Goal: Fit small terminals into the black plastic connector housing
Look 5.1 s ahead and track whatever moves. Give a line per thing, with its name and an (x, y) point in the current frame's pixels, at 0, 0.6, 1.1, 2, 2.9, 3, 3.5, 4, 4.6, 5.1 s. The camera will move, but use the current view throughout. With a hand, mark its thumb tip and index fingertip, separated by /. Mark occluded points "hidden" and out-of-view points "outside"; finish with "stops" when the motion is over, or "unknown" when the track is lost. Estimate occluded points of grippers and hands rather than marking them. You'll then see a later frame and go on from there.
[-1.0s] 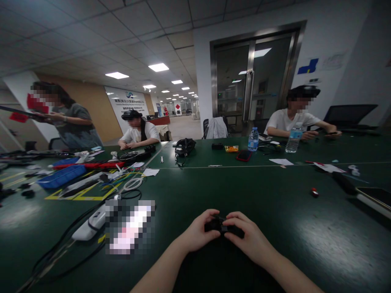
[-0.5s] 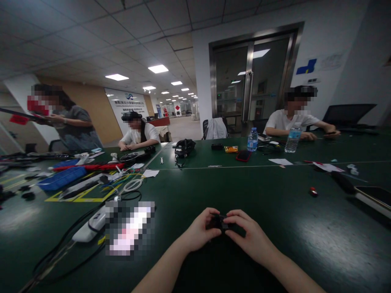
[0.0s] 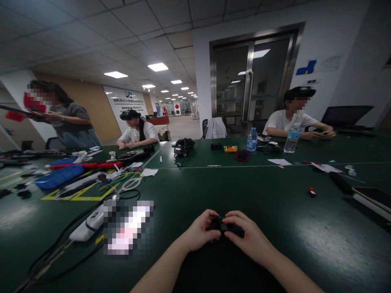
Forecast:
small dark terminal: hidden hidden hidden (233, 212) (246, 202) (247, 202) (247, 202) (248, 201) (237, 208) (222, 222)
right hand: (228, 233)/(222, 224) (227, 235)/(222, 223) (227, 234)/(222, 228) (234, 217)/(232, 210) (249, 204)/(246, 196) (249, 204)/(247, 196) (250, 203)/(248, 197) (251, 202)/(249, 198) (238, 213)/(238, 204) (226, 231)/(224, 221)

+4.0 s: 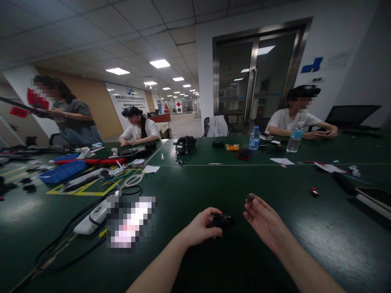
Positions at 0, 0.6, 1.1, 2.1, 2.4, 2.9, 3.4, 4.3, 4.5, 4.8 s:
small dark terminal: (250, 199) (238, 206) (224, 219) hidden hidden hidden hidden hidden hidden hidden
right hand: (253, 200)/(251, 196) (240, 210)/(239, 202) (228, 228)/(225, 219) (227, 235)/(225, 232) (226, 232)/(224, 229) (227, 233)/(225, 229) (228, 234)/(223, 222) stops

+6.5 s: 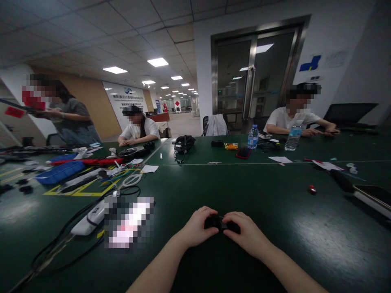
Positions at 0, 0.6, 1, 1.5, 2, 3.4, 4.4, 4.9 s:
small dark terminal: hidden hidden hidden hidden hidden (235, 206) (251, 194) (249, 195)
right hand: (226, 233)/(223, 225) (227, 233)/(222, 225) (227, 233)/(222, 224) (226, 232)/(222, 224) (226, 232)/(222, 224) (236, 211)/(233, 201) (255, 196)/(253, 189) (253, 198)/(252, 190)

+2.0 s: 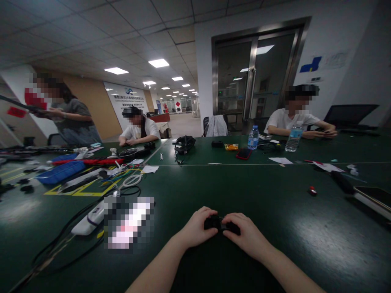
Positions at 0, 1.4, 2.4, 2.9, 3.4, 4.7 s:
small dark terminal: hidden (234, 207) (251, 195) (249, 196) (239, 203) hidden
right hand: (225, 233)/(222, 225) (236, 212)/(233, 202) (255, 197)/(253, 190) (252, 199)/(252, 191) (240, 207)/(240, 199) (226, 232)/(220, 226)

